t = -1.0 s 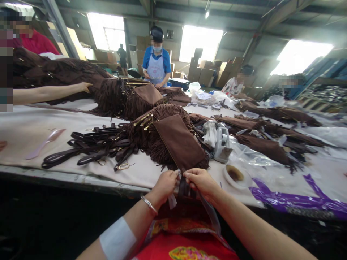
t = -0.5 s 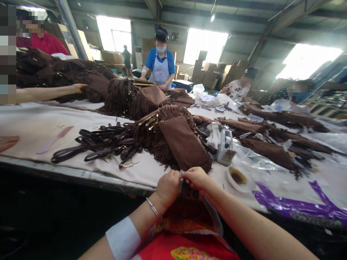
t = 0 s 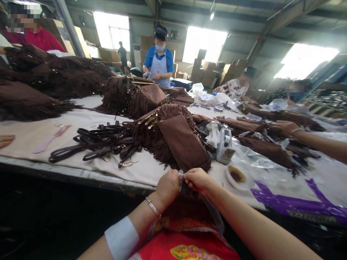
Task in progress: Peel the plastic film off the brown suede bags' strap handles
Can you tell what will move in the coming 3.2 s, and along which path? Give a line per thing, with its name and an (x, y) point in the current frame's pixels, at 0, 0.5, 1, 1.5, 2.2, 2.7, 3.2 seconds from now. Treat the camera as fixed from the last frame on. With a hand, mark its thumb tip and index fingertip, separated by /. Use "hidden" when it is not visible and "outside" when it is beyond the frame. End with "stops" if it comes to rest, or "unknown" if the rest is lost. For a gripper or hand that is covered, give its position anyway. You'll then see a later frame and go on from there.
brown suede fringed bag: (187, 207) (188, 207) (188, 207) (187, 211) (180, 220) (182, 220) (188, 208)
white translucent film strip: (181, 181) (175, 198) (176, 197) (183, 174) (179, 197) (175, 199) (176, 186)
left hand: (179, 175)/(179, 180) (185, 175)/(183, 182) (184, 174)/(182, 181) (182, 177)/(186, 184) (183, 175)/(182, 178) (184, 174)/(183, 179) (174, 199)/(174, 207)
right hand: (182, 176)/(186, 180) (186, 180)/(184, 183) (184, 178)/(184, 182) (182, 173)/(183, 177) (181, 168)/(180, 172) (188, 167)/(179, 170) (202, 197)/(199, 195)

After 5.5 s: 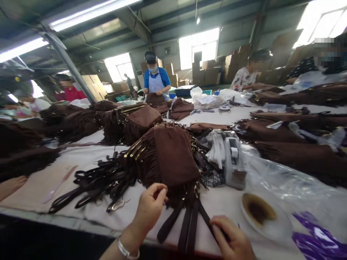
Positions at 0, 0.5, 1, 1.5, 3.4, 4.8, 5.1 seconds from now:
brown suede fringed bag: (175, 155) (170, 158) (143, 186) (150, 191) (154, 183) (147, 192) (146, 194)
left hand: (167, 188)/(168, 188) (182, 259)/(188, 254) (160, 200)/(168, 209) (158, 243)/(162, 240) (185, 229)/(184, 226) (183, 239)/(183, 240) (183, 238)/(183, 242)

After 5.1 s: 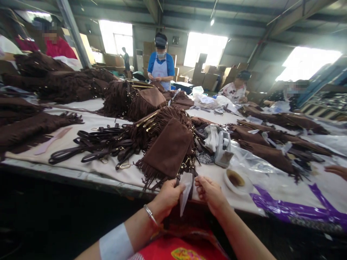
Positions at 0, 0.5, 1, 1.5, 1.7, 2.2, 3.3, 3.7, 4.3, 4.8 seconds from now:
white translucent film strip: (185, 192) (191, 181) (190, 201) (186, 206) (186, 207) (190, 213) (190, 215) (190, 216) (188, 214) (184, 204)
left hand: (189, 184)/(187, 188) (187, 192)/(185, 195) (184, 182)/(185, 186) (188, 186)/(184, 190) (188, 186)/(184, 191) (188, 186)/(184, 191) (187, 186)/(183, 192) (187, 186)/(183, 192) (186, 188)/(183, 193) (183, 186)/(184, 192)
right hand: (196, 177)/(195, 183) (199, 167)/(200, 172) (192, 203)/(197, 212) (188, 205)/(190, 213) (189, 206)/(191, 213) (191, 206)/(191, 212) (193, 206)/(193, 211) (193, 205)/(192, 209) (189, 202)/(189, 210) (184, 186)/(186, 196)

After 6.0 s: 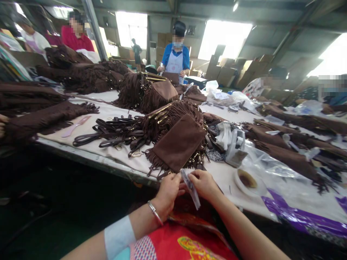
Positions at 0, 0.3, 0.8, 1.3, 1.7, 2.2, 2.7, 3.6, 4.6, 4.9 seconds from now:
white translucent film strip: (191, 189) (183, 187) (177, 188) (165, 192) (167, 195) (150, 198) (156, 198) (169, 189) (156, 186) (150, 209)
left hand: (183, 174)/(186, 176) (173, 172)/(176, 174) (171, 174)/(172, 176) (171, 174)/(171, 175) (170, 173)/(171, 176) (162, 174)/(166, 177) (164, 174)/(169, 183) (167, 172)/(170, 179) (160, 171)/(159, 181) (161, 172)/(159, 183)
right hand: (189, 175)/(187, 179) (178, 173)/(176, 173) (171, 168)/(171, 174) (167, 171)/(166, 172) (167, 172)/(165, 174) (171, 173)/(169, 178) (171, 176)/(170, 183) (170, 170)/(169, 174) (164, 173)/(164, 171) (164, 178)/(162, 178)

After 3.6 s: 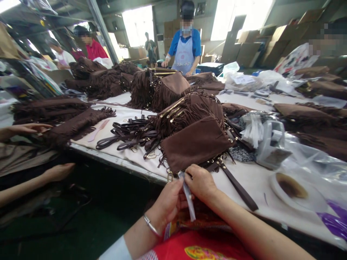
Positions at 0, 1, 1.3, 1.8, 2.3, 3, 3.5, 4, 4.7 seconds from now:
brown suede fringed bag: (196, 144) (193, 146) (193, 147) (192, 148) (193, 149) (193, 151) (204, 153) stops
white translucent film strip: (188, 196) (173, 193) (168, 218) (162, 233) (163, 224) (177, 187) (186, 182) (178, 222) (176, 218)
left hand: (184, 178)/(188, 184) (177, 177)/(176, 187) (178, 178)/(176, 190) (177, 183)/(180, 191) (176, 181)/(177, 192) (179, 184)/(181, 194) (189, 183)/(187, 193) (188, 182)/(186, 195) (186, 181)/(185, 193)
right hand: (187, 174)/(187, 178) (181, 179)/(180, 176) (181, 184)/(179, 184) (177, 183)/(175, 181) (178, 186)/(179, 185) (195, 169)/(183, 153) (205, 166)/(194, 153) (189, 185)/(188, 185) (190, 188)/(187, 185)

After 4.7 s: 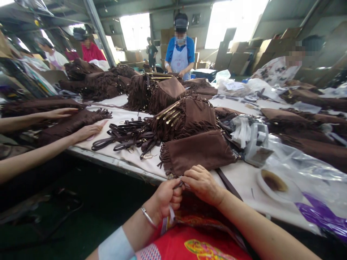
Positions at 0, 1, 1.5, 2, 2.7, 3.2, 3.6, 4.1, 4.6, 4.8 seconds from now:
brown suede fringed bag: (198, 152) (195, 154) (194, 154) (193, 154) (194, 155) (193, 154) (193, 155) (197, 155) (197, 156) (195, 158)
white translucent film strip: (171, 212) (180, 179) (180, 176) (181, 176) (182, 180) (182, 180) (181, 182) (176, 212) (179, 216) (180, 213)
left hand: (180, 178)/(180, 189) (183, 180)/(181, 190) (181, 178)/(183, 187) (182, 177)/(182, 187) (182, 185)/(181, 189) (181, 186)/(183, 191) (181, 185)/(182, 191) (184, 183)/(184, 190) (186, 185)/(187, 196) (187, 186)/(189, 197)
right hand: (185, 184)/(182, 182) (254, 144)/(253, 143) (266, 137)/(269, 143) (264, 154)/(265, 157) (189, 184)/(193, 192) (183, 181)/(189, 188) (186, 184)/(187, 189) (188, 187)/(188, 192) (192, 187)/(194, 190) (190, 185)/(190, 194)

